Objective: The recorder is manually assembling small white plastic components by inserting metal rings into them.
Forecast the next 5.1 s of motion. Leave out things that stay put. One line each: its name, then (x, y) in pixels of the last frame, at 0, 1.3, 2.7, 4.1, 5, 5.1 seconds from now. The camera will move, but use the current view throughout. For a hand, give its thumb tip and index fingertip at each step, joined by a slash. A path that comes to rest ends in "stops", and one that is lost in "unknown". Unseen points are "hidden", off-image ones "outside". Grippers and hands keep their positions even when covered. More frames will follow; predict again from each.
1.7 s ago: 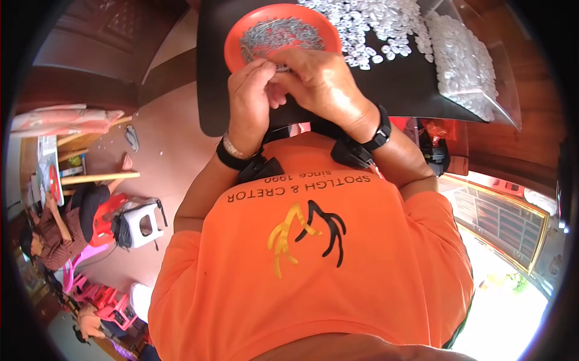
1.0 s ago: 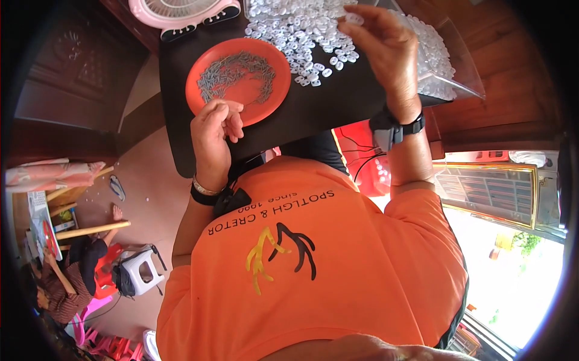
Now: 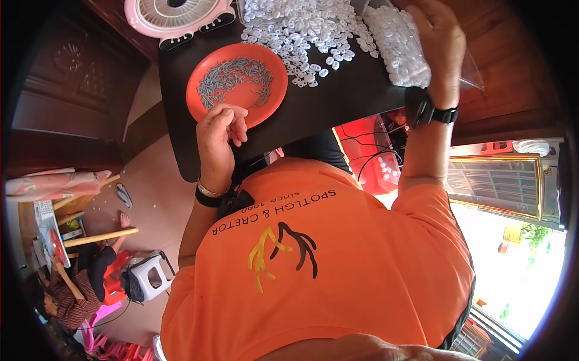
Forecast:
small white plastic half with holes: hidden (287, 57) (227, 107) (216, 117) (223, 114) (225, 114)
left hand: (226, 111)/(244, 115) (232, 105)/(248, 110) (222, 108)/(231, 115) (216, 117)/(222, 122) (223, 116)/(230, 122) (223, 116)/(231, 122)
right hand: (410, 9)/outside (290, 58)/(289, 56) (235, 112)/(229, 101) (240, 96)/(236, 90) (225, 103)/(229, 109) (225, 104)/(230, 109)

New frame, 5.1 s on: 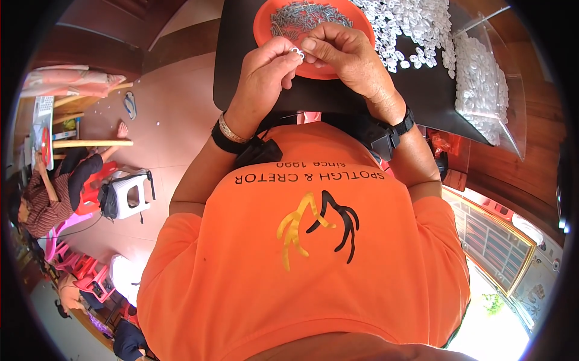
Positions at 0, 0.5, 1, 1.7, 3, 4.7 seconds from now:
small white plastic half with holes: (298, 52) (301, 56) (304, 55) (305, 57) (285, 52) (296, 51)
small grey metal pin: (302, 48) (305, 49) (309, 50) hidden (290, 45) (301, 45)
left hand: (296, 53)/(299, 64) (299, 58)/(293, 68) (302, 53)/(304, 66) (290, 43)/(304, 62) (280, 49)/(287, 61) (294, 50)/(293, 63)
right hand: (305, 43)/(304, 51) (304, 51)/(306, 56) (317, 43)/(314, 50) (316, 52)/(312, 48) (315, 46)/(310, 39) (317, 40)/(310, 35)

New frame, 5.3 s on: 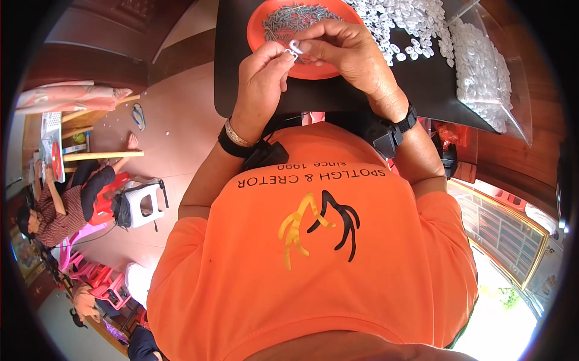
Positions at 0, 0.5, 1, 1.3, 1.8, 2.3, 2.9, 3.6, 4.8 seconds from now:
small white plastic half with holes: (291, 54) (296, 61) (293, 56) (291, 59) (297, 66) (329, 81) (380, 71) (342, 63) (278, 95)
small white oval plastic half: (296, 46) (292, 49) (293, 51) (291, 54) (297, 63) (330, 78) (381, 69) (342, 60) (276, 90)
left hand: (289, 55)/(292, 68) (288, 51)/(297, 66) (281, 48)/(294, 58) (277, 52)/(291, 59) (283, 58)/(299, 66) (317, 67)/(328, 78) (368, 57)/(372, 70) (330, 57)/(335, 71) (265, 90)/(272, 97)
right hand: (303, 48)/(297, 43) (301, 51)/(293, 46) (288, 63)/(289, 43) (287, 64)/(286, 49) (295, 71)/(296, 58) (329, 89)/(335, 74) (377, 80)/(387, 69) (340, 70)/(349, 62) (277, 105)/(284, 104)

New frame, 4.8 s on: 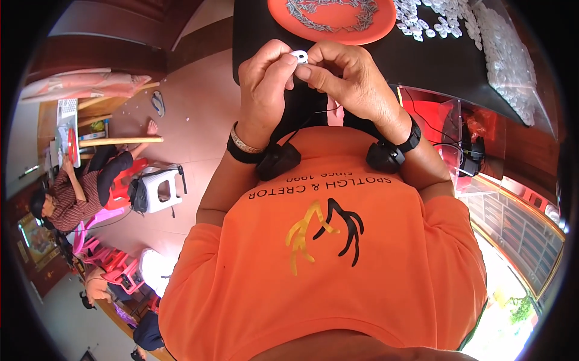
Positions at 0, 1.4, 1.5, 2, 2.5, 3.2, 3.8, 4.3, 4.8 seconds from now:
small white plastic half with holes: (301, 61) (313, 63) (313, 64) (319, 62) (326, 67) (329, 74) (331, 66) hidden hidden
small white oval plastic half: (299, 56) (308, 52) (308, 53) (314, 54) (325, 62) (330, 71) (331, 62) hidden hidden
left hand: (287, 55)/(295, 64) (296, 52)/(305, 63) (298, 53)/(306, 65) (302, 55)/(309, 67) (306, 61)/(313, 73) (310, 72)/(316, 83) (315, 57)/(315, 78) (313, 59)/(313, 80) (308, 62)/(310, 82)
right hand: (301, 71)/(308, 71) (316, 68)/(314, 77) (317, 68)/(315, 77) (316, 69)/(318, 57) (318, 79)/(325, 66) (320, 89)/(331, 74) (325, 83)/(328, 63) unknown

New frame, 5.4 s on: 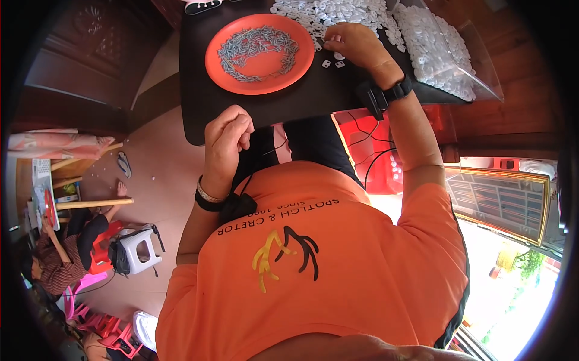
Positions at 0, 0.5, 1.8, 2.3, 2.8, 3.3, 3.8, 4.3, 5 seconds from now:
small white plastic half with holes: hidden hidden (265, 120) (254, 118) (252, 114) (259, 106) (264, 109) (264, 113) (263, 116)
small grey metal pin: hidden hidden hidden hidden hidden (263, 95) (264, 105) (265, 107) (267, 109)
left hand: (244, 116)/(248, 132) (244, 116)/(248, 132) (262, 116)/(268, 127) (251, 118)/(254, 127) (247, 115)/(253, 123) (256, 105)/(260, 116) (262, 113)/(261, 120) (259, 112)/(261, 124) (261, 115)/(263, 127)
right hand: (328, 44)/(328, 39) (345, 58)/(343, 53) (271, 113)/(271, 113) (272, 71)/(272, 68) (270, 70)/(272, 65) (268, 87)/(263, 92) (265, 100)/(263, 105) (262, 108)/(269, 111) (341, 37)/(337, 29)

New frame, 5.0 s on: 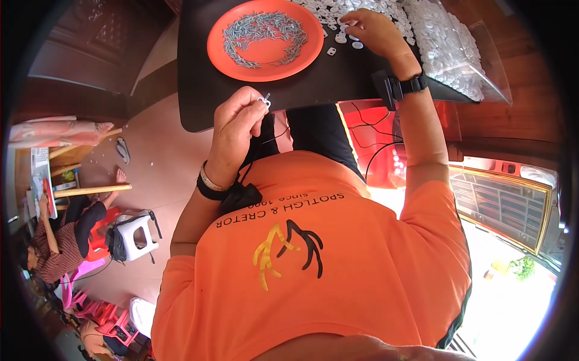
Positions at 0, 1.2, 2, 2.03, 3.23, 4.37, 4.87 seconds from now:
small grey metal pin: (268, 96) (269, 87) (268, 96) (266, 95) (256, 91) hidden hidden
small white oval plastic half: (344, 24) (280, 63) (255, 85) (255, 85) (255, 84) (258, 94) hidden
left hand: (261, 101)/(263, 114) (261, 94)/(267, 104) (259, 104)/(267, 111) (257, 103)/(265, 110) (249, 98)/(252, 109) (246, 92)/(257, 105) (247, 95)/(260, 109)
right hand: (349, 26)/(345, 18) (291, 63)/(282, 56) (264, 83)/(260, 81) (265, 83)/(261, 80) (268, 84)/(261, 75) (256, 111)/(254, 89) (257, 108)/(255, 96)

